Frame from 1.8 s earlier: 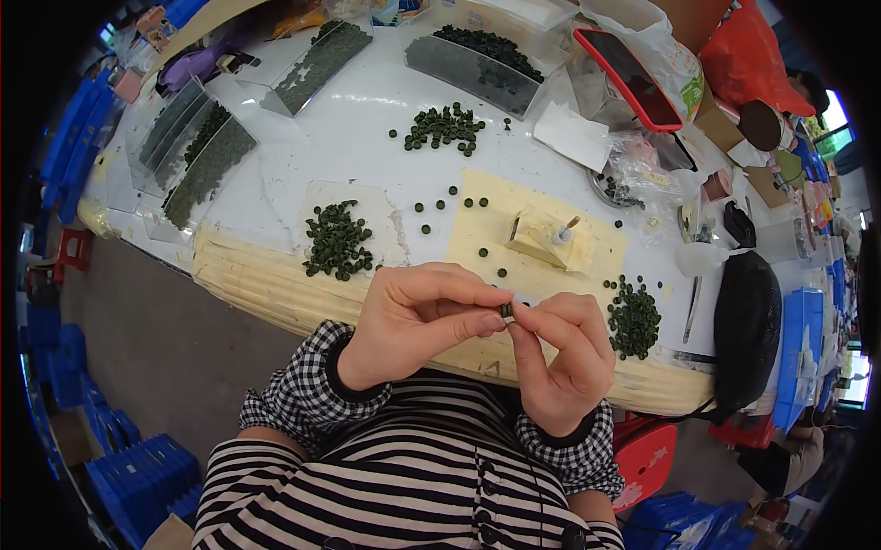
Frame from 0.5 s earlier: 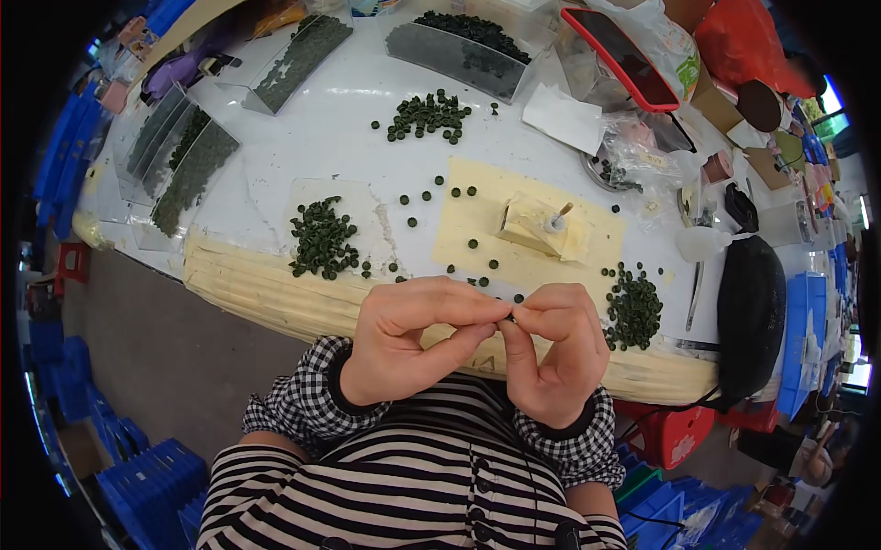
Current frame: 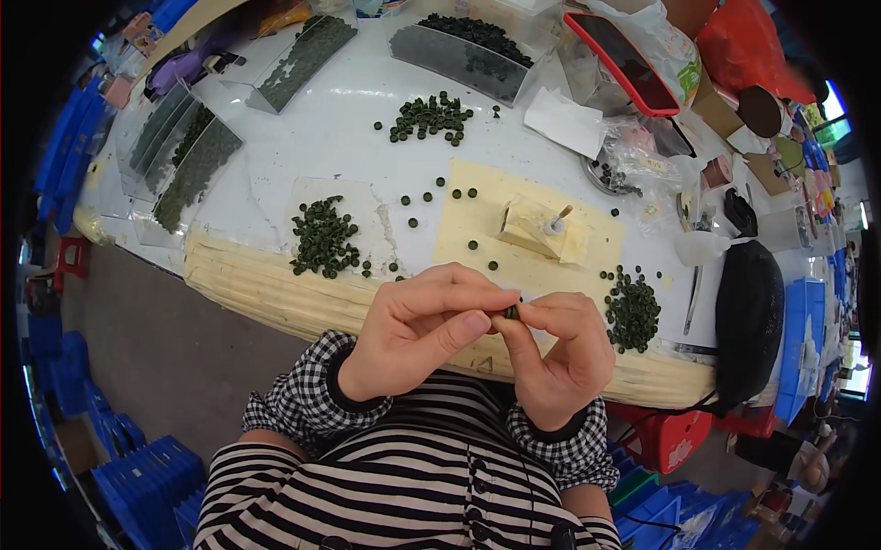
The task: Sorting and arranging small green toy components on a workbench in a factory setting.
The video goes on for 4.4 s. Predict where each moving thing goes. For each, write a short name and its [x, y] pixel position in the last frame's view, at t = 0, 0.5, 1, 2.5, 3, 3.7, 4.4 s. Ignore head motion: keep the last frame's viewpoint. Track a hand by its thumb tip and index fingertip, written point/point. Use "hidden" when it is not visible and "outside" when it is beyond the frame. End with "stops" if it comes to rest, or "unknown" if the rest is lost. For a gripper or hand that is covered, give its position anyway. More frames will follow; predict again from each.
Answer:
small green toy wheel: [511, 312] [509, 304] [509, 304] [491, 308] [461, 255] [465, 246] [465, 246]
left hand: [481, 325]/[512, 297] [478, 318]/[511, 286] [479, 321]/[511, 288] [476, 313]/[481, 298] [443, 265]/[454, 249] [441, 275]/[446, 260] [459, 315]/[468, 301]
right hand: [494, 320]/[522, 308] [500, 314]/[521, 299] [501, 313]/[522, 298] [528, 310]/[536, 297] [521, 323]/[525, 310] [555, 314]/[561, 295] [593, 331]/[604, 329]

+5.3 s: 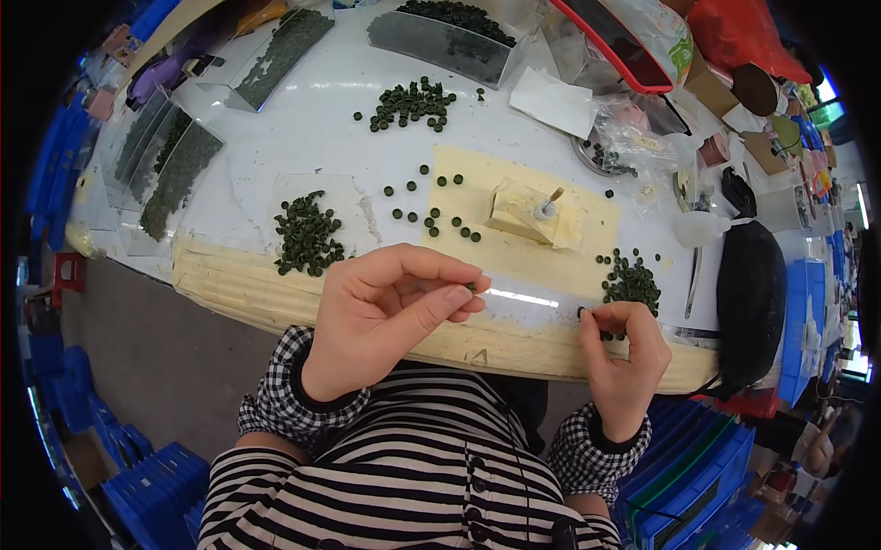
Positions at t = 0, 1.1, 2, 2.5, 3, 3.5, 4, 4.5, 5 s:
small green toy wheel: [471, 287] [502, 288] [505, 296] [510, 301] [506, 287] [501, 290] [504, 297] [504, 302] [501, 292]
small green wheel disc: hidden [538, 288] [511, 296] hidden hidden hidden hidden hidden hidden
left hand: [453, 289]/[470, 269] [485, 290]/[505, 274] [490, 288]/[506, 294] [494, 307]/[509, 295] [487, 295]/[502, 285] [484, 298]/[495, 277] [485, 305]/[504, 284] [484, 309]/[505, 290] [483, 305]/[498, 280]
right hand: [590, 318]/[601, 314] [542, 296]/[533, 279] [510, 302]/[523, 291] [514, 302]/[526, 292] [507, 304]/[521, 286] [508, 319]/[510, 287] [508, 324]/[508, 292] stops

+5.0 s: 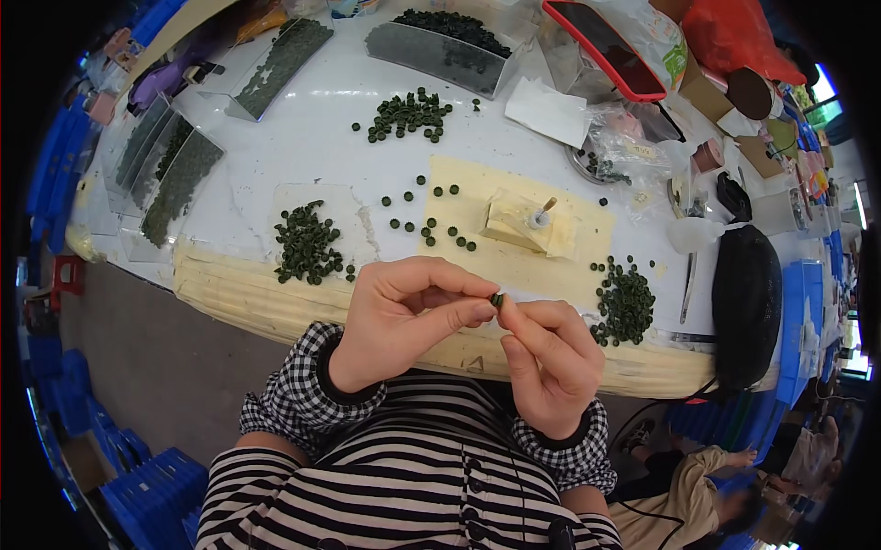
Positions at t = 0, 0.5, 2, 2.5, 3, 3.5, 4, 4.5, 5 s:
small green toy wheel: [496, 300] [499, 302] [499, 313] [498, 312] [498, 312] [498, 303] [485, 275] stops
glue needle with wooden handle: [548, 206] [548, 206] [548, 206] [548, 206] [548, 206] [548, 206] [551, 205] [551, 267] [537, 265]
left hand: [478, 313]/[493, 288] [476, 308]/[488, 294] [479, 318]/[491, 301] [480, 317]/[492, 301] [477, 317]/[493, 301] [476, 312]/[490, 293] [456, 278]/[484, 263] stops
right hand: [501, 335]/[504, 298] [501, 336]/[501, 302] [499, 341]/[499, 309] [503, 342]/[500, 311] [500, 343]/[497, 311] [505, 333]/[510, 297] [558, 217]/[568, 196] [552, 269]/[557, 249] [540, 269]/[543, 250]

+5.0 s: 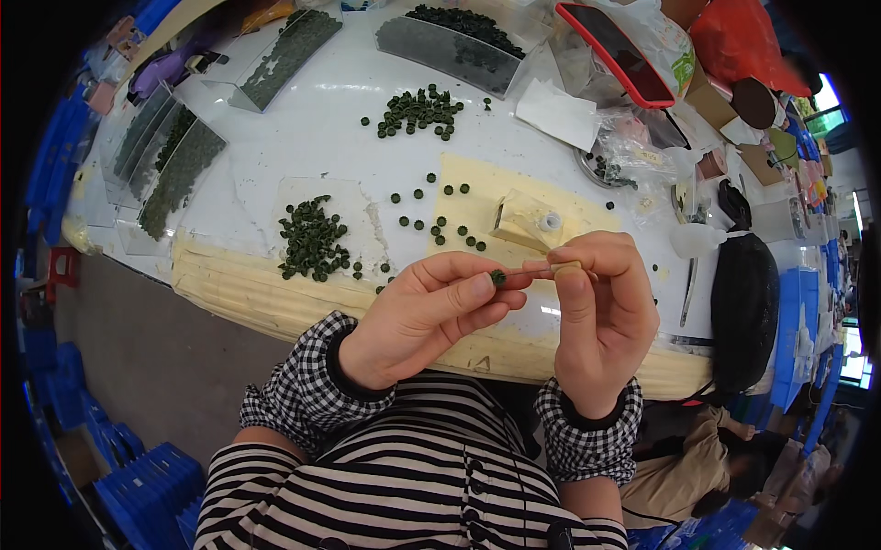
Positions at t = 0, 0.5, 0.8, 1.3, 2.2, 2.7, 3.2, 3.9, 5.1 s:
small green toy wheel: [497, 278] [498, 283] [494, 285] [498, 290] [501, 289] [503, 294] [504, 294] [505, 297] [508, 301]
glue needle with wooden handle: [555, 268] [599, 225] [558, 215] stops
left hand: [470, 278]/[499, 267] [477, 292]/[493, 273] [477, 297]/[488, 273] [477, 300]/[492, 276] [481, 298]/[496, 273] [478, 299]/[498, 282] [485, 303]/[501, 274] stops
right hand: [554, 271]/[558, 253] [600, 230]/[607, 223] [568, 229]/[574, 212] [507, 329]/[510, 285] [506, 330]/[507, 287] [512, 330]/[508, 294] [509, 333]/[509, 293] stops

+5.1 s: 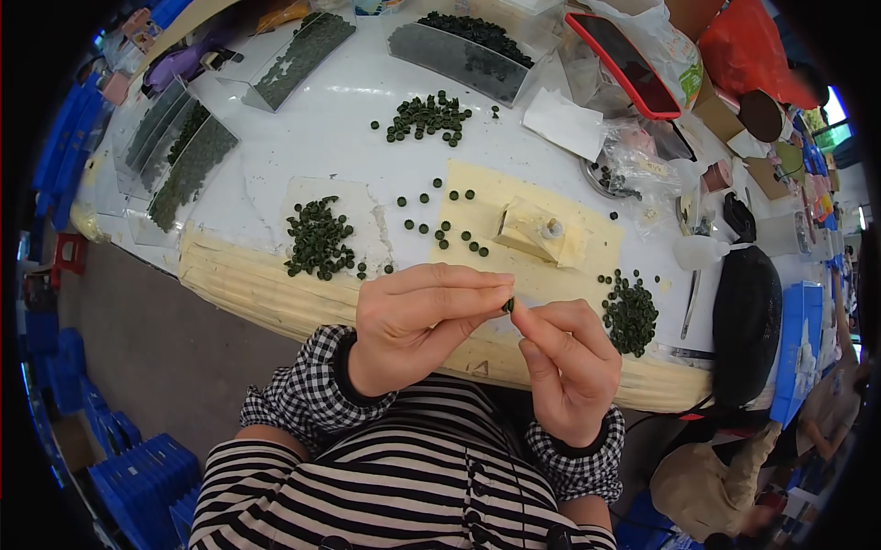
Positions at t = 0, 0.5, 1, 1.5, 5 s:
small green toy wheel: [508, 305] [499, 287] [497, 289] [496, 288] [500, 295]
left hand: [486, 309]/[503, 288] [481, 297]/[494, 274] [480, 300]/[493, 275] [478, 298]/[492, 275] [487, 308]/[499, 286]
right hand: [513, 341]/[514, 302] [537, 385]/[530, 368] [495, 425]/[485, 417] [489, 414]/[495, 404] unknown

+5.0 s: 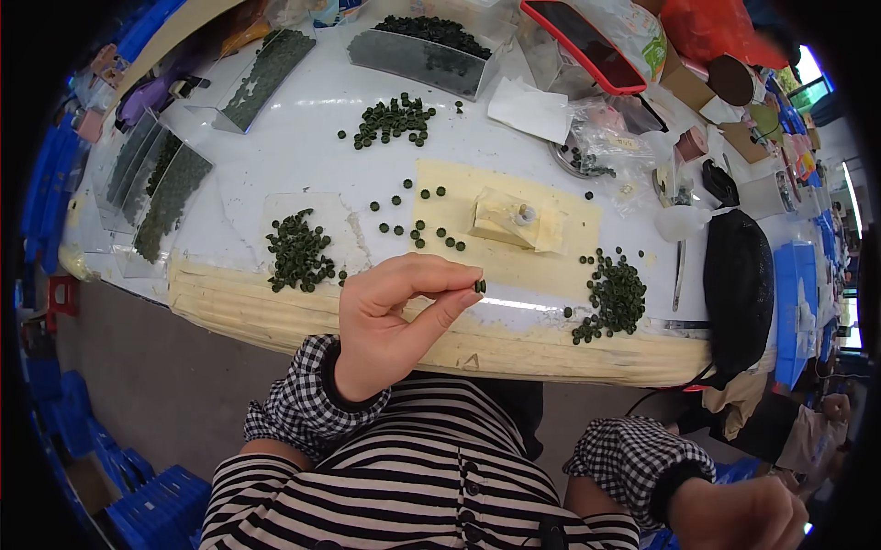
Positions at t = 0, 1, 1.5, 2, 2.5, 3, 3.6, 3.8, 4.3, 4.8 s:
small green toy wheel: [479, 286] [488, 300] [491, 300] [490, 301] [490, 306] [444, 292] [421, 233] stops
left hand: [468, 301]/[476, 277] [474, 307]/[487, 282] [472, 306]/[489, 285] [477, 309]/[486, 286] [475, 312]/[483, 292] [437, 298]/[440, 284] [411, 284]/[416, 269] [415, 250]/[420, 234] [406, 303]/[409, 288] [416, 310]/[423, 296]

